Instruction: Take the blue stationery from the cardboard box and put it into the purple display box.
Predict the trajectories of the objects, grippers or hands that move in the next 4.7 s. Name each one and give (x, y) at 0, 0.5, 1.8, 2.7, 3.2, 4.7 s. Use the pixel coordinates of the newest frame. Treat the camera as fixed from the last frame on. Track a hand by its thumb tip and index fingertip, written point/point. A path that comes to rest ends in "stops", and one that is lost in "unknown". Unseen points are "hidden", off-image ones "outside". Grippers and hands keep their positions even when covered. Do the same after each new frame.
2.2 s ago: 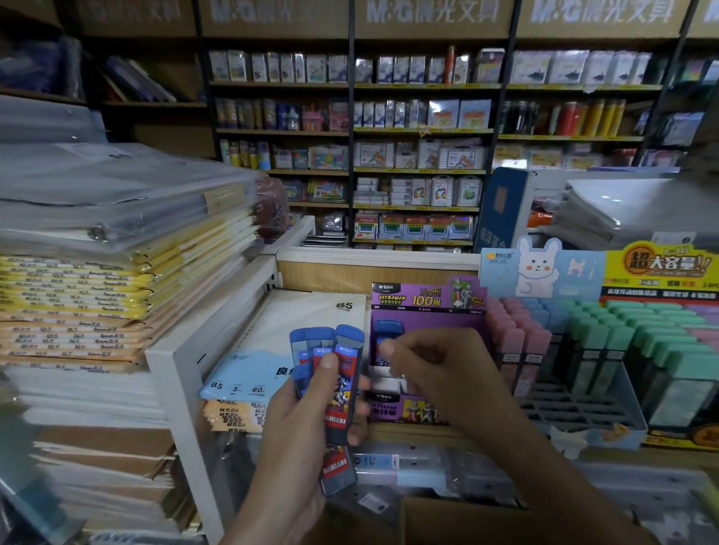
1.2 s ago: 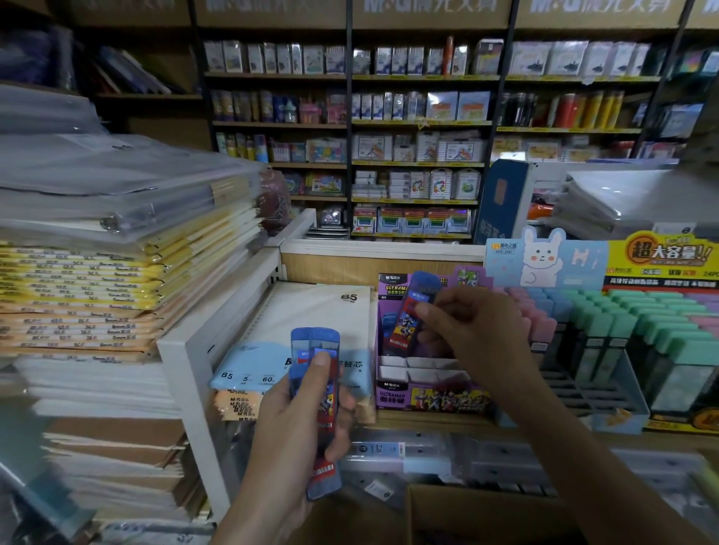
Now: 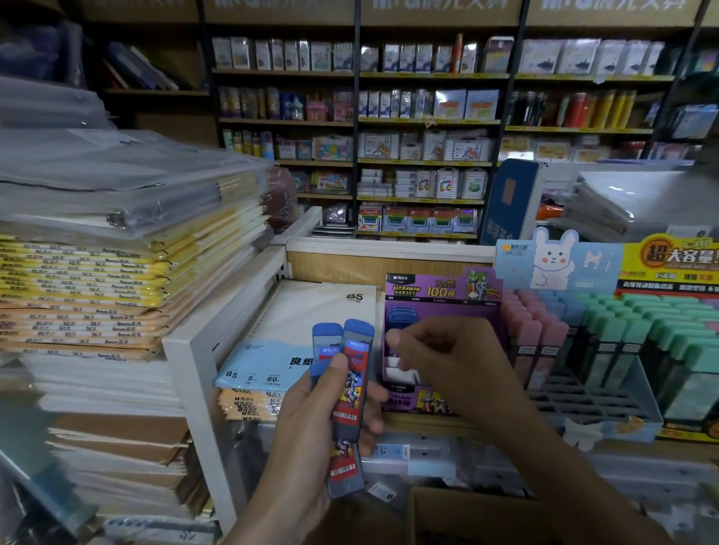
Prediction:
blue lead case with red label: (353, 380) (372, 377) (401, 340) (405, 339) (405, 339) hidden
blue lead case with red label: (344, 462) (347, 463) (324, 416) (373, 406) (424, 339) (413, 321)
blue lead case with red label: (326, 346) (338, 352) (312, 341) (347, 367) (324, 384) (389, 323)
left hand: (346, 355)/(370, 376) (352, 364)/(379, 383) (322, 372)/(345, 370) (368, 364)/(385, 366) (322, 354)/(353, 372) (396, 317)/(400, 307)
right hand: (392, 332)/(398, 361) (387, 351)/(394, 375) (399, 338)/(417, 340) (384, 364)/(385, 382) (441, 314)/(441, 334) (468, 370)/(468, 372)

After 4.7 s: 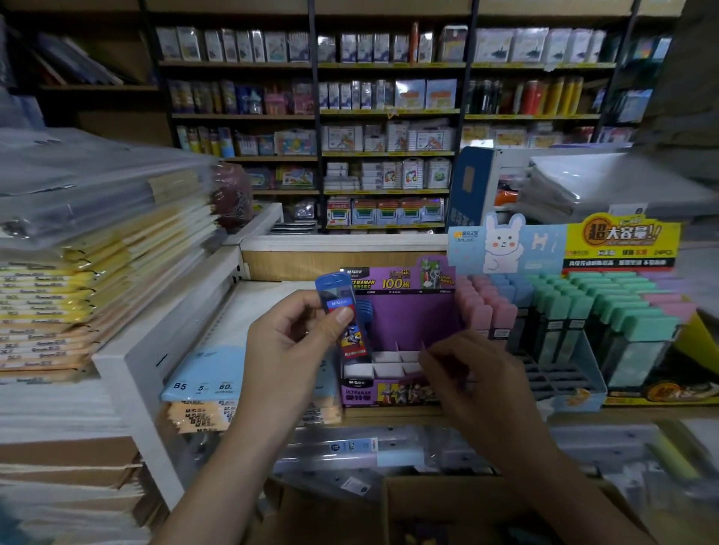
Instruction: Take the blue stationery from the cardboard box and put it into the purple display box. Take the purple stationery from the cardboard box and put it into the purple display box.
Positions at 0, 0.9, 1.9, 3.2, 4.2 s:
blue lead case with red label: (343, 318) (356, 332) stops
left hand: (346, 312)/(350, 302) (357, 328)/(356, 289) (411, 382)/(413, 361) outside outside/(468, 539)
right hand: (425, 359)/(424, 361) (473, 377)/(476, 378) (502, 397)/(502, 402) outside outside

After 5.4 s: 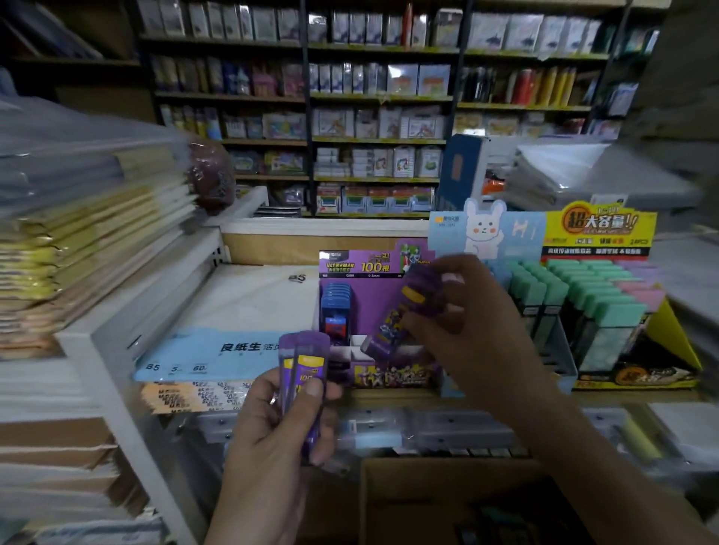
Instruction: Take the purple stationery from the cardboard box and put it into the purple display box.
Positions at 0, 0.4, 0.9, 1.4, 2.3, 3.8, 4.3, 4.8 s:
purple lead case with yellow label: (401, 314) (371, 297) (367, 293) (364, 308) hidden hidden hidden hidden
purple lead case with yellow label: (309, 388) (297, 375) (298, 370) (308, 364) (352, 343) (363, 308) (368, 306) hidden
purple lead case with yellow label: (288, 373) (282, 357) (282, 350) (292, 346) (326, 354) (304, 343) (336, 290) (361, 282)
left hand: (316, 388)/(316, 382) (302, 369)/(316, 351) (297, 371)/(312, 346) (308, 356)/(324, 334) (338, 344)/(350, 327) (305, 331)/(312, 317) (341, 280)/(347, 270) (366, 267)/(375, 242)
right hand: (407, 316)/(422, 279) (377, 271)/(371, 262) (370, 267)/(367, 253) (363, 294)/(375, 286) (360, 297)/(364, 289) (361, 296)/(365, 281) (460, 275)/(454, 278) (457, 291)/(453, 281)

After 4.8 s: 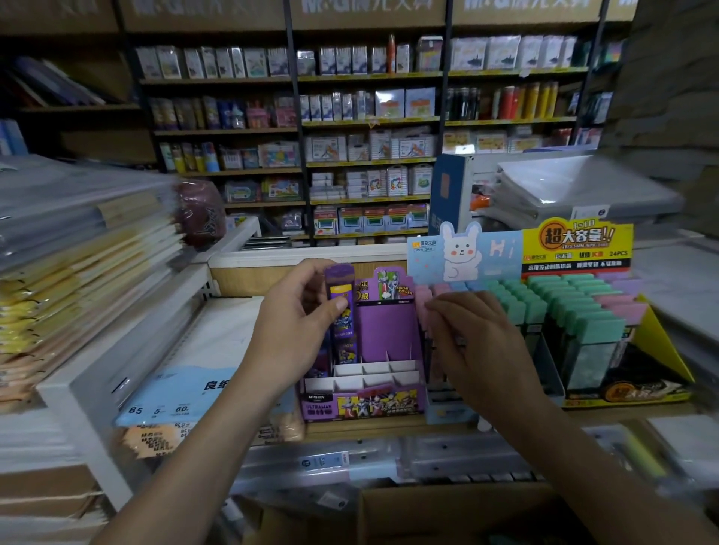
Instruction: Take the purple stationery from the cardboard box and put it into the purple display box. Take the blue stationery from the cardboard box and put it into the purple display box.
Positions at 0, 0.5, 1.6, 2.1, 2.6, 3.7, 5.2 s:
purple lead case with yellow label: (343, 312) (345, 326) (346, 337) stops
left hand: (344, 299)/(349, 274) (348, 322)/(353, 287) (437, 402)/(437, 384) outside outside outside outside/(440, 528)
right hand: (435, 317)/(433, 307) (438, 315)/(433, 308) (526, 373)/(513, 378) outside outside outside outside/(462, 532)

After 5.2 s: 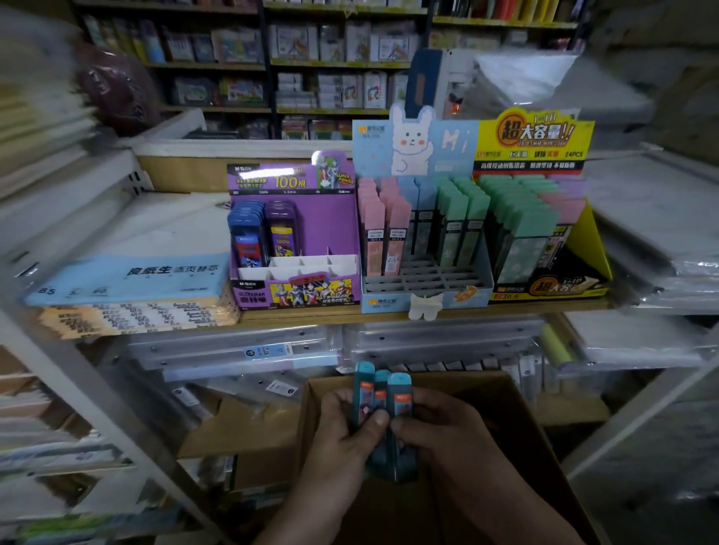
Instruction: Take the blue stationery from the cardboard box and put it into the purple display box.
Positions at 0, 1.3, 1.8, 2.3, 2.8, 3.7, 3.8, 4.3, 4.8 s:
teal lead case with orange label: (401, 425) (248, 146) (259, 185) (264, 196) (216, 153) (216, 153) (216, 153) hidden hidden
teal lead case with orange label: (381, 410) (245, 262) (256, 262) (271, 270) (288, 264) (323, 191) (320, 195) (311, 209) (310, 228)
teal lead case with orange label: (364, 402) (209, 265) (222, 264) (239, 269) (253, 264) (236, 261) (240, 265) (250, 263) (257, 268)
left hand: (380, 414)/(367, 399) (227, 242)/(231, 225) (235, 240)/(241, 225) (256, 248)/(261, 236) (275, 245)/(277, 226) (239, 231)/(261, 252) (234, 239)/(263, 250) (244, 249)/(265, 248) (249, 249)/(264, 251)
right hand: (390, 426)/(382, 399) (328, 153)/(327, 151) (313, 190)/(308, 181) (311, 212)/(324, 208) (303, 193)/(301, 191) (331, 161)/(333, 149) (325, 167)/(326, 156) (308, 177)/(305, 165) (300, 208)/(308, 195)

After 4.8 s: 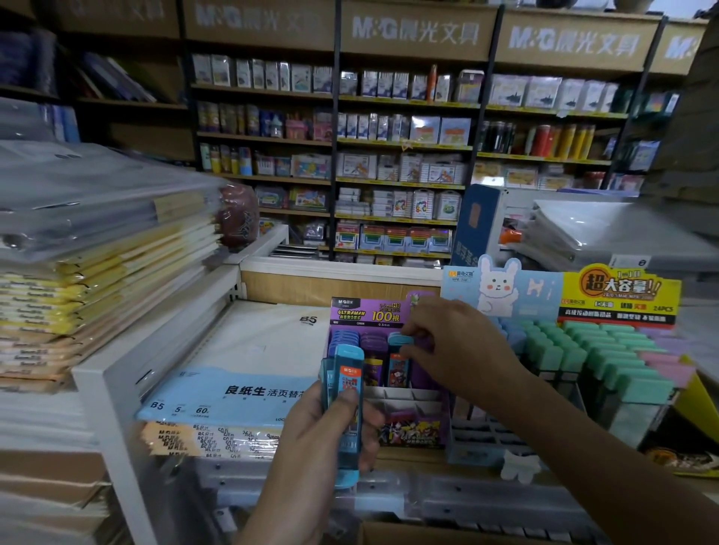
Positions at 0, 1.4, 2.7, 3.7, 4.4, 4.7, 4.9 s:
teal lead case with orange label: (348, 402) (426, 341) (400, 359) (400, 359) hidden hidden hidden
teal lead case with orange label: (343, 470) (341, 455) (347, 395) (399, 357) (406, 369) stops
left hand: (350, 388)/(362, 390) (343, 409)/(361, 410) (350, 392)/(368, 387) (399, 345)/(397, 330) (398, 341)/(404, 341) stops
right hand: (395, 346)/(403, 334) (437, 314)/(446, 305) (468, 317)/(468, 325) (484, 356)/(474, 340) stops

